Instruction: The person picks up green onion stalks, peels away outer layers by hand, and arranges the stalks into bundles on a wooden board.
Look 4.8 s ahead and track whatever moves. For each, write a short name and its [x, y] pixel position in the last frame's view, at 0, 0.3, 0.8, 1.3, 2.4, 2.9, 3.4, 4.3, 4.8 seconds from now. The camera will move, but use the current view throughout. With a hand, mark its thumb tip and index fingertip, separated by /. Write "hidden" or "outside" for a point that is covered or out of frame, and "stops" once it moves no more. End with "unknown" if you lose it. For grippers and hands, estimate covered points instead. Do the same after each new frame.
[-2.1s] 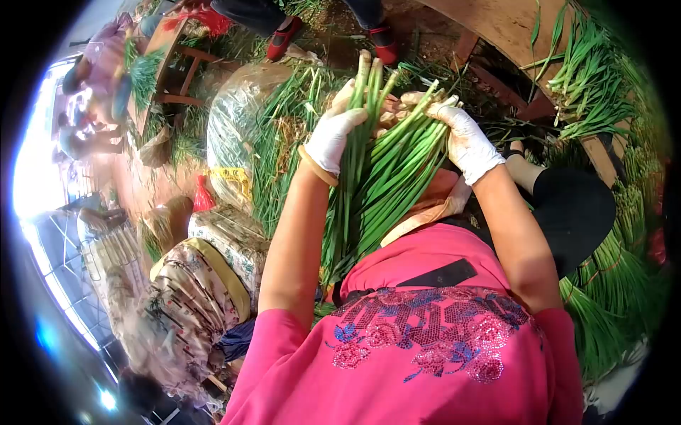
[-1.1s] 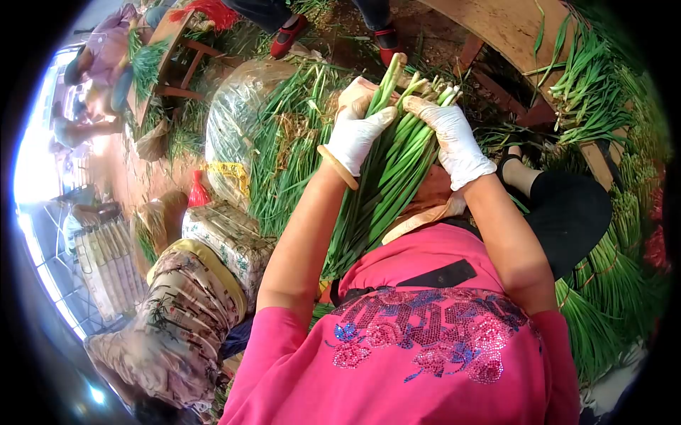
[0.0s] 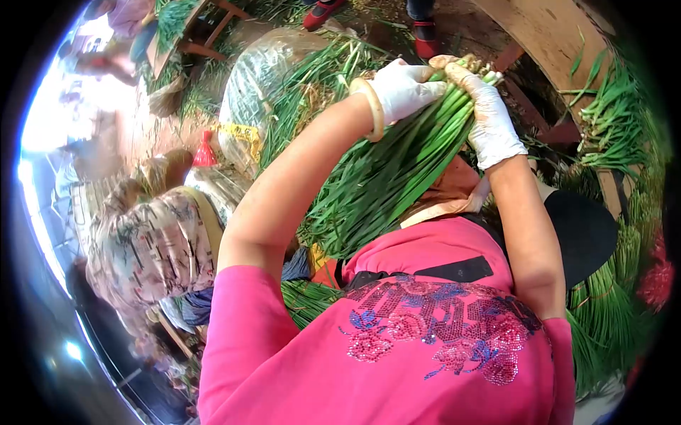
large bunch of green onions: [396, 161] [470, 108] [520, 108] [531, 112] [407, 108] [412, 118] [415, 123] [425, 105] [425, 106]
withered brown onion leaf: hidden hidden hidden hidden hidden hidden hidden [457, 99] [528, 117]
left hand: [443, 88]/[437, 78] [357, 139]/[356, 133] [300, 103]/[310, 97] [437, 132]/[434, 144] [344, 160]/[394, 171] [359, 192]/[394, 206] [386, 227]/[407, 206] [419, 223]/[426, 203] [419, 197]/[430, 183]
right hand: [451, 65]/[439, 62] [593, 59]/[582, 46] unknown

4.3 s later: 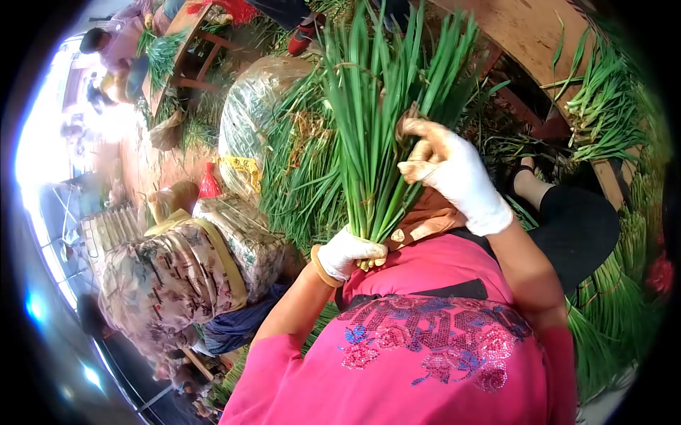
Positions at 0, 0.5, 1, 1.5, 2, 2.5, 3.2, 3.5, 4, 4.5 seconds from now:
large bunch of green onions: [383, 133] [385, 133] [390, 129] [387, 132] [390, 121] [397, 123] [386, 146] [384, 145] [383, 142] [360, 104]
withered brown onion leaf: [406, 127] [489, 132] hidden hidden hidden hidden hidden hidden hidden hidden
thin dry onion leaf strip: hidden hidden [399, 191] [432, 132] [413, 157] hidden hidden hidden hidden hidden
left hand: [384, 252]/[395, 230] [385, 226]/[398, 209] [399, 229]/[407, 204] [385, 225]/[401, 202] [381, 235]/[394, 213] [393, 240]/[402, 223] [357, 253]/[373, 240] [363, 255]/[376, 242] [362, 255]/[374, 243] [285, 212]/[292, 192]
right hand: [404, 169]/[404, 137] [532, 145]/[525, 146] [399, 202]/[406, 197] [486, 177]/[495, 182] [485, 122]/[477, 130] [497, 124]/[499, 112] [502, 127]/[497, 131] [489, 125]/[488, 119] [512, 35]/[504, 33] [507, 147]/[505, 128]

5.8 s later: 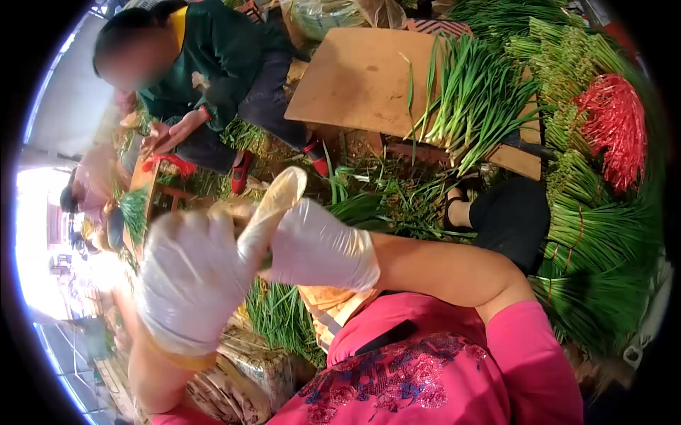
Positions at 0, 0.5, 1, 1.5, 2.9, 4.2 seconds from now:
large bunch of green onions: [346, 210] outside [432, 19] [417, 83] stops
left hand: [218, 239]/[241, 187] [285, 158]/[288, 132] [404, 111]/[391, 110] [312, 136]/[310, 124] [422, 106]/[421, 77] [440, 112]/[427, 82]
right hand: [249, 261]/[247, 230] outside [412, 17]/[393, 10] [437, 84]/[420, 69] [449, 76]/[449, 82] [453, 53]/[454, 60]

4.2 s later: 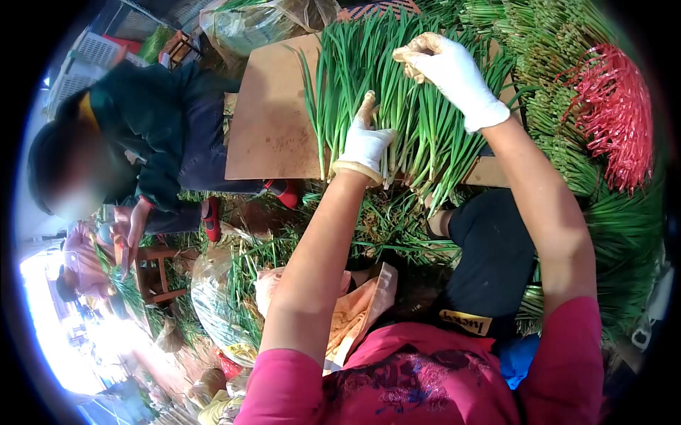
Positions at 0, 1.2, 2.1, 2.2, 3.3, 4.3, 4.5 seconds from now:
large bunch of green onions: [356, 90] [356, 90] [356, 90] [356, 90] [356, 90] [341, 114] [342, 112]
short yellowed onion leaf: hidden hidden [434, 113] [436, 132] hidden hidden hidden
left hand: [396, 133]/[373, 94] [410, 127]/[402, 87] [398, 134]/[388, 114] [394, 134]/[386, 114] [334, 94]/[318, 91] [280, 106]/[287, 112] [293, 94]/[296, 103]
right hand: [396, 59]/[401, 67] [464, 182]/[472, 179] [443, 135]/[444, 141] [451, 152]/[453, 157] [486, 139]/[495, 156] [465, 104]/[475, 118] [402, 108]/[420, 105]

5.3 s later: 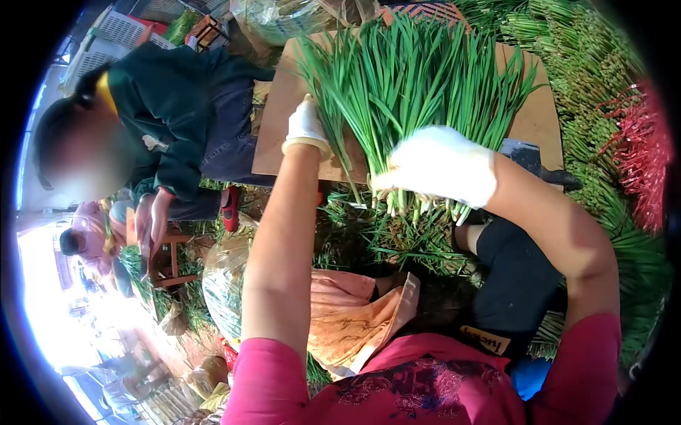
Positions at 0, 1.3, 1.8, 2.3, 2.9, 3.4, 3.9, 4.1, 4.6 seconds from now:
large bunch of green onions: [378, 112] [365, 108] [328, 65] [360, 81] [374, 111] stops
small pile of green onions: [463, 112] [394, 109] [347, 57] [401, 78] [420, 110] stops
left hand: [318, 97]/[322, 91] [355, 77]/[363, 67] [341, 85]/[315, 23] [339, 2]/[351, 15] [306, 113]/[305, 112] [376, 143]/[366, 145] [400, 158]/[385, 166] [386, 160]/[383, 178] [394, 147]/[377, 145]
right hand: [383, 164]/[419, 171] [362, 74]/[356, 68] [301, 68]/[314, 12] outside/[368, 2] [482, 85]/[488, 95] [403, 143]/[431, 146] [395, 114]/[409, 118] [398, 91]/[405, 100] [406, 133]/[431, 141]

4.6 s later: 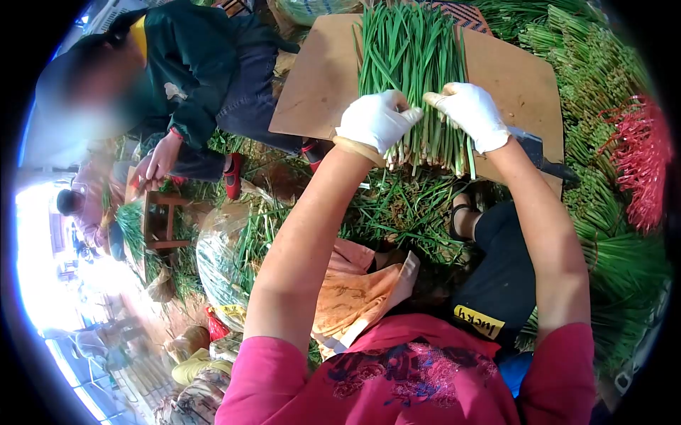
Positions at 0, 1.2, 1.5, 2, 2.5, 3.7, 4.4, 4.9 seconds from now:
left hand: [414, 112]/[398, 110] [418, 135]/[394, 130] [386, 118]/[388, 127] [385, 115]/[392, 129] [386, 117]/[388, 130] [382, 118]/[378, 127] [323, 171]/[327, 169] [319, 334]/[307, 314]
right hand: [426, 102]/[446, 114] [415, 118]/[421, 121] [425, 102]/[428, 107] [403, 84]/[404, 88] [405, 89]/[407, 93] [422, 176]/[432, 178] [368, 215]/[367, 201] [406, 289]/[407, 272]

